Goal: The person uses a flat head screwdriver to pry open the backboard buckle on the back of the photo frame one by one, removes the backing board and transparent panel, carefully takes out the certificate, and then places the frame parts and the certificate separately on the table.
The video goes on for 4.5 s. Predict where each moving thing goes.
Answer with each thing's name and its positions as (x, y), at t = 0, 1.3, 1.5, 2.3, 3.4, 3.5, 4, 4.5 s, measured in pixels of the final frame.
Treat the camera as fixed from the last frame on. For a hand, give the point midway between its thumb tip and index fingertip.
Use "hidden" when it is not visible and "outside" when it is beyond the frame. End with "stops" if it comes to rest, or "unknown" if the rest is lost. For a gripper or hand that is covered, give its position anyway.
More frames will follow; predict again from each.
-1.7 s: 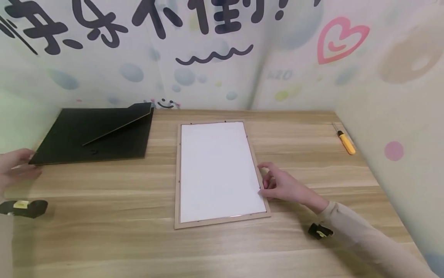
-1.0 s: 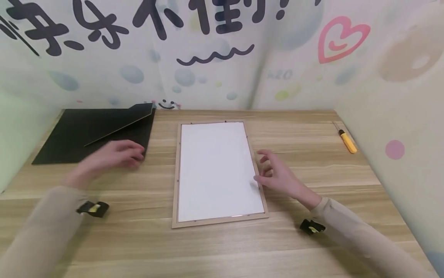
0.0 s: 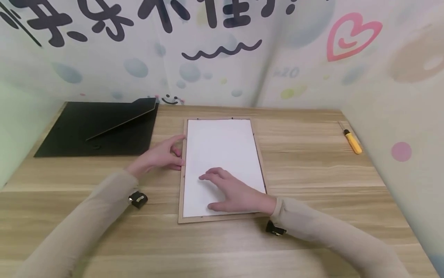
pink certificate with white back: (223, 166) (224, 162) (224, 161) (233, 150) (223, 160) (223, 160) (223, 149) (251, 127)
right hand: (203, 192) (191, 187) (193, 183) (219, 144) (214, 183) (216, 185) (225, 170) (275, 134)

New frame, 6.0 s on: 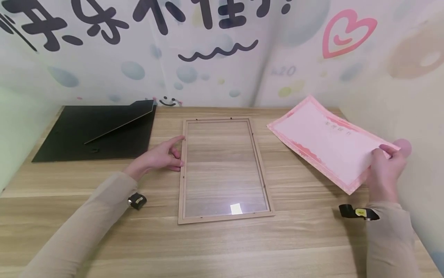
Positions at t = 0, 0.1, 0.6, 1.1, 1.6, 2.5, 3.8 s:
pink certificate with white back: (331, 143) (329, 144) (324, 143) (322, 143) (319, 142) (326, 143) (323, 143)
right hand: (376, 149) (375, 151) (362, 161) unknown

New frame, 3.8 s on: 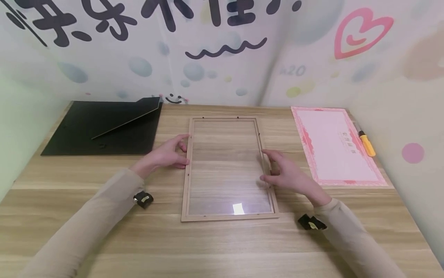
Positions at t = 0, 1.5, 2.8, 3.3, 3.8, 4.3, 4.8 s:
wooden photo frame: (227, 167) (228, 162) (228, 156) (227, 158) (221, 160) (213, 158) (200, 154)
transparent panel: (227, 166) (228, 161) (229, 154) (232, 143) (291, 115) (338, 115) (275, 138)
left hand: (189, 149) (190, 148) (191, 144) (189, 145) (183, 147) (175, 146) (164, 142)
right hand: (259, 166) (225, 192) (229, 188) (245, 165) (321, 102) (375, 99) (285, 169)

